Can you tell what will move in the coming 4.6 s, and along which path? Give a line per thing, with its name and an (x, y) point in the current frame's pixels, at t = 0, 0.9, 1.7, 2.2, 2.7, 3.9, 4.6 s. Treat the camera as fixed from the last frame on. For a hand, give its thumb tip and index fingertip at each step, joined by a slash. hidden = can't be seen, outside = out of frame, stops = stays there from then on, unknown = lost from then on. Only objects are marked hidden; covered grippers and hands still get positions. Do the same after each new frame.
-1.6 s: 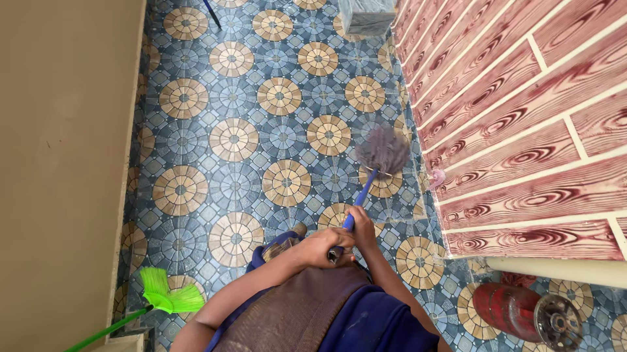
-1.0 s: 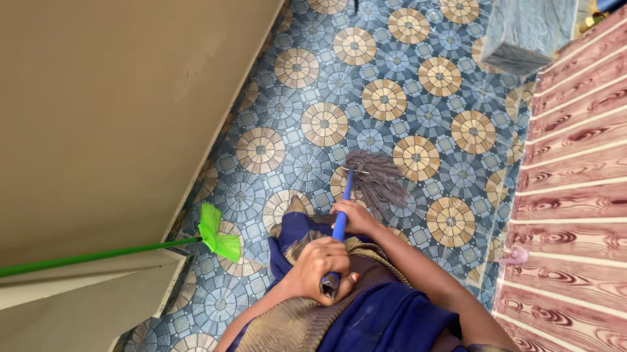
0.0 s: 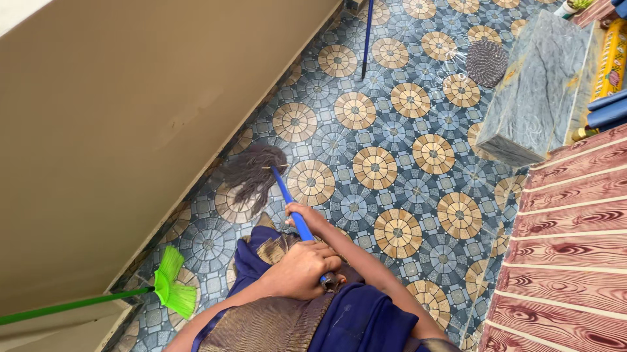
string mop with blue handle: (281, 185) (446, 258) (311, 96) (283, 66) (343, 89) (484, 242) (366, 136)
left hand: (340, 282)/(330, 272) (396, 288)/(408, 289) (295, 117)/(279, 111) (316, 126)/(303, 117) (357, 158)/(359, 154) (426, 219)/(426, 214) (414, 197)/(407, 191)
right hand: (285, 223)/(287, 215) (405, 263)/(410, 264) (296, 141)/(294, 134) (289, 118)/(288, 107) (342, 130)/(335, 134) (410, 237)/(415, 235) (333, 178)/(333, 174)

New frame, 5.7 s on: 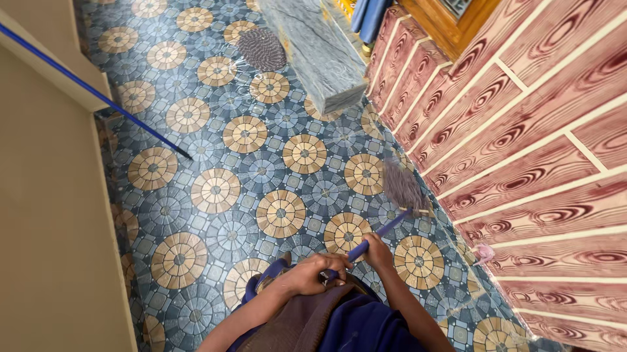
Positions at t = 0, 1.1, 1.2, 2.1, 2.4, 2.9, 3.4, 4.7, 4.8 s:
string mop with blue handle: (391, 225) (124, 282) (110, 317) (259, 339) outside outside outside outside outside
left hand: (341, 286)/(342, 279) outside outside outside outside outside outside outside outside
right hand: (362, 244)/(363, 239) (169, 305)/(167, 303) (164, 340)/(158, 335) (276, 346)/(269, 344) outside outside outside outside outside

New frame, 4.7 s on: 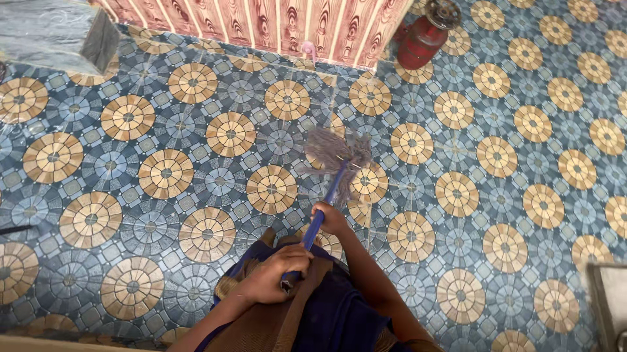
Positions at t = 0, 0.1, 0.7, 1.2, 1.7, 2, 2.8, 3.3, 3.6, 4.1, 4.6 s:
string mop with blue handle: (335, 184) (342, 207) (326, 293) (251, 271) (176, 255) (206, 249) (334, 216) (338, 277) (293, 275) (162, 230) (208, 191)
left hand: (300, 286)/(300, 276) (286, 294)/(287, 285) (236, 344)/(234, 339) outside outside outside (315, 335)/(317, 328) (243, 338)/(243, 331) (176, 340)/(183, 330) outside (241, 332)/(235, 316)
right hand: (310, 219)/(313, 213) (313, 231)/(316, 226) (301, 291)/(303, 285) (249, 289)/(249, 281) (208, 302)/(208, 277) (237, 291)/(236, 272) (320, 249)/(327, 237) (307, 284)/(307, 273) (259, 285)/(263, 273) (178, 270)/(179, 259) (225, 226)/(228, 215)

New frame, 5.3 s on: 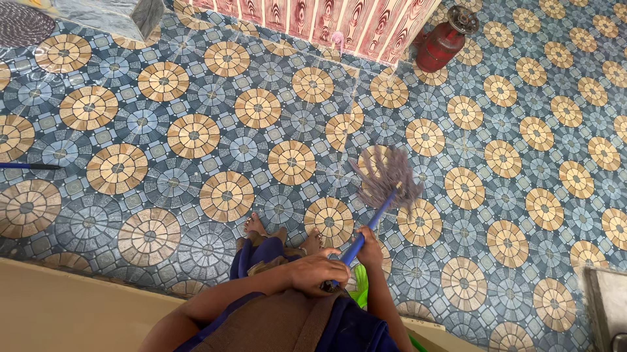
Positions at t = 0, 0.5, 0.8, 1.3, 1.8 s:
string mop with blue handle: (380, 213) (368, 273) (304, 258) (253, 201) (285, 178)
left hand: (333, 295)/(339, 288) (290, 270)/(289, 273) (213, 337)/(212, 324) (277, 320)/(263, 306) (298, 306)/(288, 295)
right hand: (350, 235)/(357, 228) (326, 268)/(325, 261) (268, 277)/(265, 258) (238, 255)/(251, 231) (275, 235)/(285, 227)

